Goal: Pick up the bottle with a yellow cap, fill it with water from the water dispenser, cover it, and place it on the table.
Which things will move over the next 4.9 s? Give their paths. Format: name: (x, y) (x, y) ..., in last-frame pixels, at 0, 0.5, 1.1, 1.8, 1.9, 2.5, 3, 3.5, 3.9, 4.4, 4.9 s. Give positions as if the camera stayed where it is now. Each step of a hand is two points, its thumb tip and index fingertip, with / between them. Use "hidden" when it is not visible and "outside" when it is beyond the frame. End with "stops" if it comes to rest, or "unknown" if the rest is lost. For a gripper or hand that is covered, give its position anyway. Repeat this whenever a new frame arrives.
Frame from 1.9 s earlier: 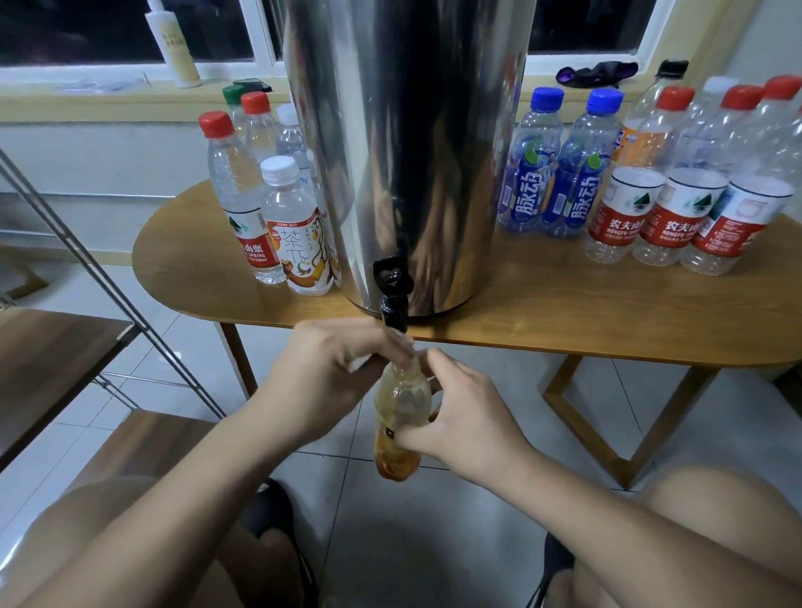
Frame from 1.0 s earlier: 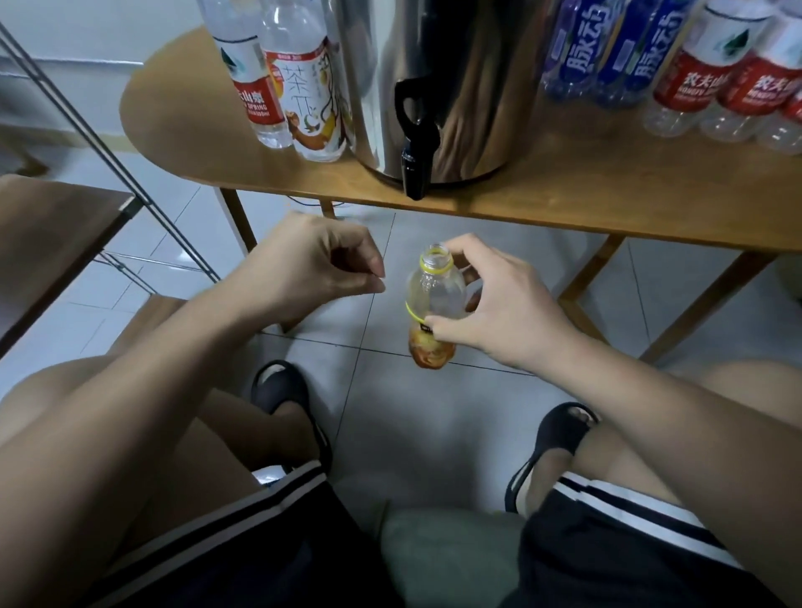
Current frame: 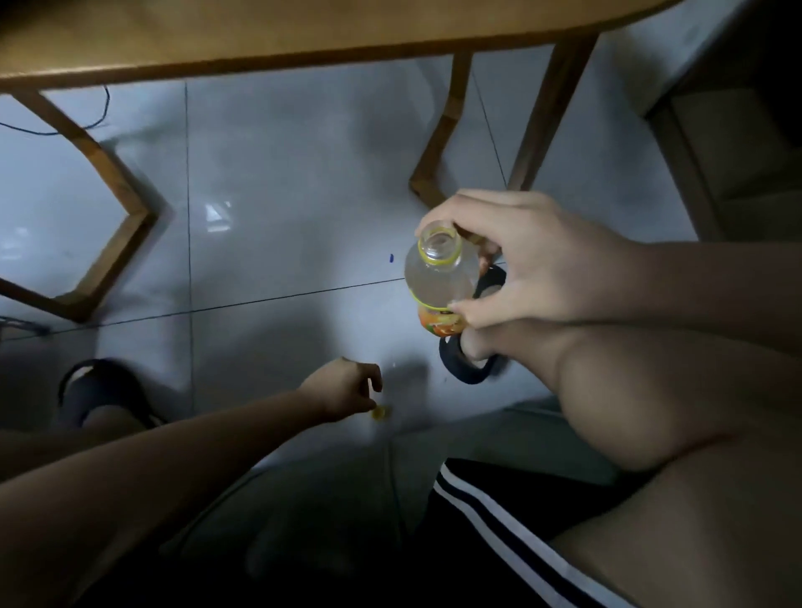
juice bottle with yellow-orange label: (442, 281) (441, 283) (434, 273) (275, 321) (216, 337) outside (20, 329) (16, 319) (22, 322) (8, 317) outside
yellow bottle cap: (378, 412) (384, 410) (384, 380) (188, 295) (55, 267) outside outside outside outside outside outside
left hand: (372, 404)/(374, 389) (377, 420)/(379, 384) (389, 383)/(384, 371) (211, 317)/(183, 288) (91, 292)/(54, 257) outside outside outside outside outside outside
right hand: (456, 308)/(434, 247) (453, 310)/(433, 257) (443, 300)/(427, 248) (282, 355)/(247, 256) (224, 370)/(197, 273) outside (24, 358)/outside (16, 350)/outside (11, 356)/outside (19, 354)/outside (15, 355)/outside

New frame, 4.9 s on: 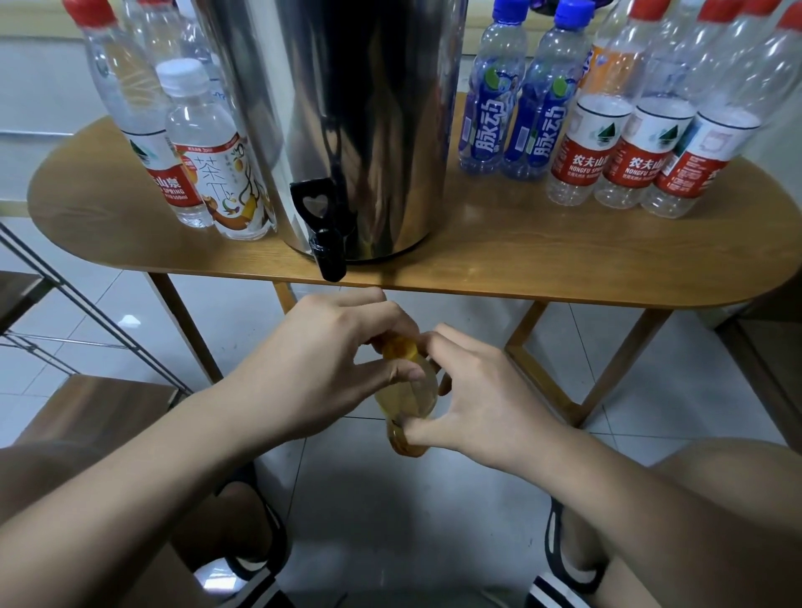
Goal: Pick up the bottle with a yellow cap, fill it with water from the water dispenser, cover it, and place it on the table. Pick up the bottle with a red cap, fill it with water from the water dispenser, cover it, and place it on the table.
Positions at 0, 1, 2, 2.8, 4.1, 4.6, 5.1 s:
juice bottle with yellow-orange label: (406, 400) (415, 389) (391, 352) (215, 178) (184, 141) stops
yellow bottle cap: (400, 347) (413, 337) (432, 293) (163, 49) (137, 35) stops
red bottle cap: (649, 8) (649, 8) (649, 8) (649, 8) (649, 8) (649, 8) (629, 0)
left hand: (419, 368)/(421, 340) (408, 356)/(419, 306) (382, 402)/(372, 354) (241, 212)/(208, 185) (270, 234)/(246, 224) (302, 272)/(290, 266) (297, 278)/(285, 271)
right hand: (397, 421)/(411, 375) (405, 409)/(408, 355) (415, 368)/(426, 305) (412, 358)/(411, 327) (507, 243)/(512, 229) (566, 157)/(621, 147) (544, 142)/(595, 139)

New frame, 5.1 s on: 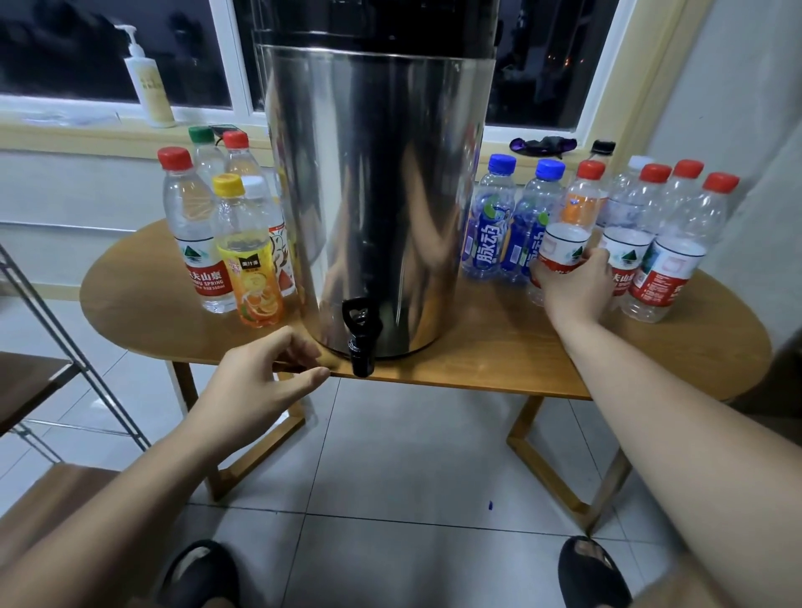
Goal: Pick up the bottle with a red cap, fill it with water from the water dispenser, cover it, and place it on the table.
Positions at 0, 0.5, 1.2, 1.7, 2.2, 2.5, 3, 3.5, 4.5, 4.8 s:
clear water bottle with red-white label: (565, 241) (526, 275) (394, 440) (382, 454) (386, 466) (383, 445) (381, 440) (387, 430) (372, 439) (374, 439)
red bottle cap: (590, 169) (556, 189) (371, 367) (349, 395) (346, 399) (335, 398) (340, 405) (304, 372) (292, 349) (292, 349)
left hand: (327, 372)/(316, 366) (328, 370)/(320, 364) (352, 388)/(350, 337) (367, 411)/(372, 384) (359, 411)/(365, 391) (370, 409)/(340, 404) (342, 427)/(360, 385) (322, 386)/(308, 383) (351, 331)/(347, 299) (355, 323)/(348, 310)
right hand: (534, 259)/(576, 258) (498, 301)/(530, 284) (400, 494)/(408, 438) (387, 494)/(388, 407) (376, 494)/(381, 412) (383, 483)/(383, 405) (381, 485)/(383, 408) (383, 476)/(388, 407) (360, 461)/(381, 403) (363, 462)/(383, 401)

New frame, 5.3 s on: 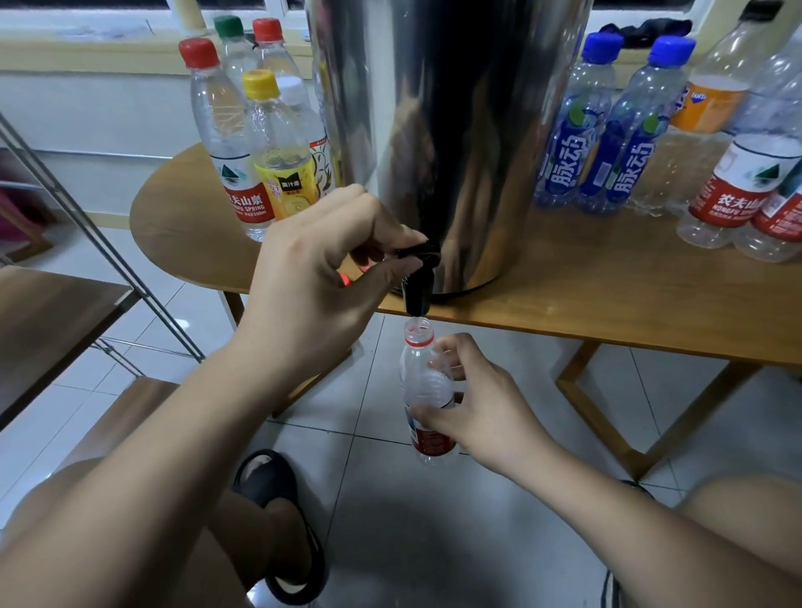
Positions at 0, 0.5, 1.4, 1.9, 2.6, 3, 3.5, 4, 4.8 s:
left hand: (408, 262)/(398, 252) (406, 265)/(393, 258) (400, 275)/(407, 258) (403, 275)/(407, 258) stops

